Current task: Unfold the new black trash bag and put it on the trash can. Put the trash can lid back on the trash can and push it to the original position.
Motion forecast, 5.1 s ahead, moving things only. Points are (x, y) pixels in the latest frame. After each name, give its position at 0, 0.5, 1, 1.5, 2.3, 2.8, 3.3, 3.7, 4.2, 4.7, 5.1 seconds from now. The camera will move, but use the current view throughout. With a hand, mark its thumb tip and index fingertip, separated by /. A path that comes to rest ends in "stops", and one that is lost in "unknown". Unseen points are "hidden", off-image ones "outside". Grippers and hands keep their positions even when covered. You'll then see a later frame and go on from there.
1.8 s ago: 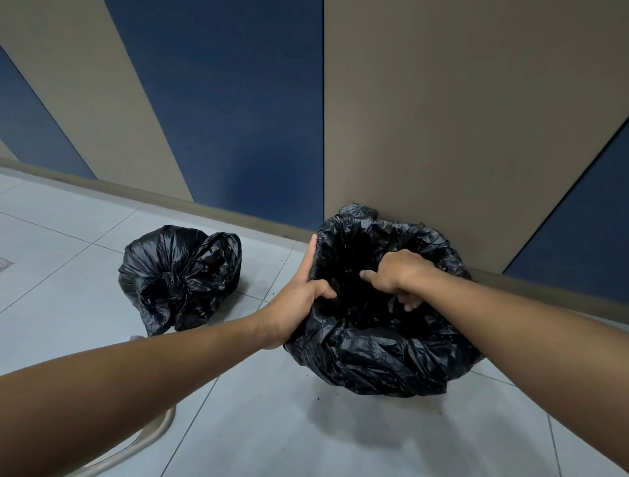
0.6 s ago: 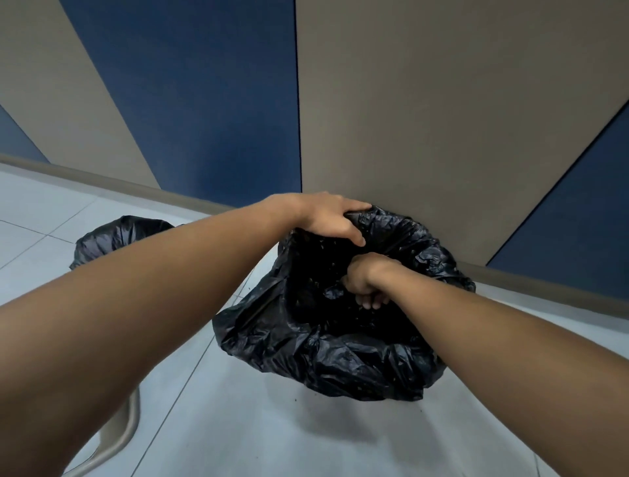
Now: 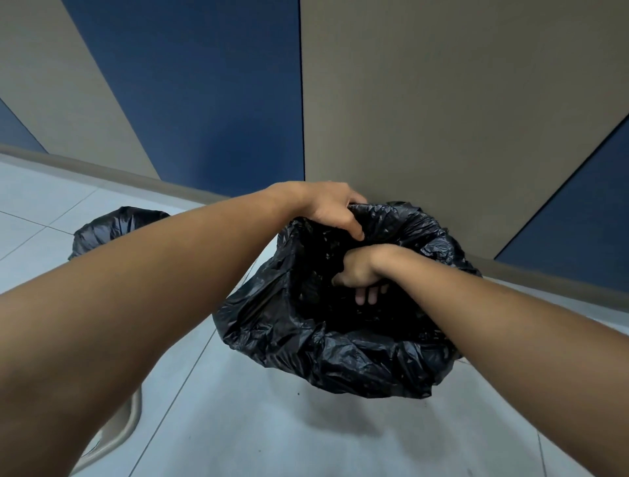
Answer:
black trash bag liner: (346, 310) (357, 309) (373, 299) (362, 312) (348, 336) stops
beige and white swing lid: (116, 428) (116, 428) (116, 428) (116, 428) (116, 428) (116, 428) outside outside (48, 174) (374, 227) (386, 268)
left hand: (362, 235)/(363, 228) (287, 227)/(278, 207) (289, 266)/(328, 286) (268, 223)/(301, 220) (220, 204)/(228, 176) (39, 338)/(69, 320) (17, 390)/outside outside (59, 153)/(18, 111) (293, 192)/(300, 148) (309, 218)/(319, 186)
right hand: (334, 278)/(352, 289) (334, 308)/(323, 270) (325, 305)/(322, 309) (336, 239)/(330, 252) (231, 209)/(214, 189) (51, 345)/(42, 342) (25, 398)/(67, 340) outside/(18, 273) (164, 126)/(179, 86) (455, 155)/(443, 131) (455, 205)/(448, 187)

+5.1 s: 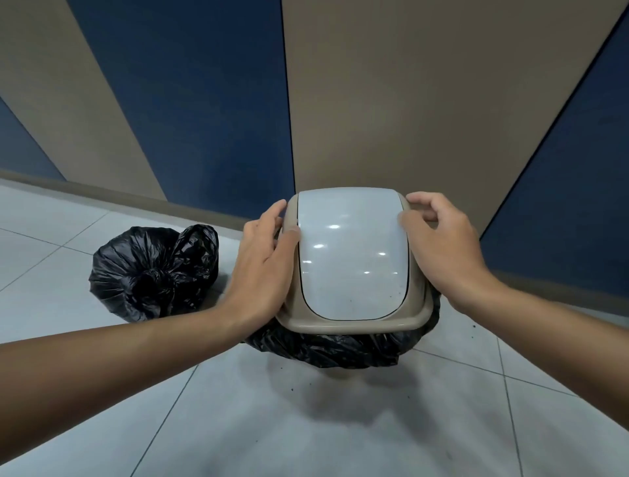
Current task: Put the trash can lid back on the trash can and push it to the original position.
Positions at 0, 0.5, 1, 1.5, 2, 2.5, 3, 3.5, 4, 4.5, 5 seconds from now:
black trash bag liner: (344, 347) (344, 347) (344, 347) (344, 347) (344, 347) (344, 347) (344, 347) (328, 303) (349, 321) (493, 354) outside
beige and white swing lid: (352, 258) (354, 259) (343, 240) (342, 238) (341, 236) (339, 236) (340, 236) (338, 226) (358, 230) (518, 263) outside
beige trash can: (346, 372) (346, 372) (346, 372) (346, 372) (346, 372) (346, 372) (346, 372) (317, 311) (355, 344) (518, 385) outside
left hand: (292, 221)/(300, 197) (287, 233)/(294, 234) (287, 220)/(290, 240) (273, 218)/(281, 228) (287, 218)/(291, 227) (266, 194)/(272, 203) (307, 237)/(283, 193) (294, 213)/(275, 181) (302, 219)/(333, 235) (467, 241)/(460, 250) outside
right hand: (406, 209)/(402, 196) (410, 230)/(401, 239) (399, 214)/(393, 229) (388, 211)/(386, 219) (386, 216)/(387, 227) (403, 188)/(396, 205) (391, 194)/(382, 181) (393, 183)/(393, 168) (407, 220)/(414, 216) (618, 263)/(574, 261) outside

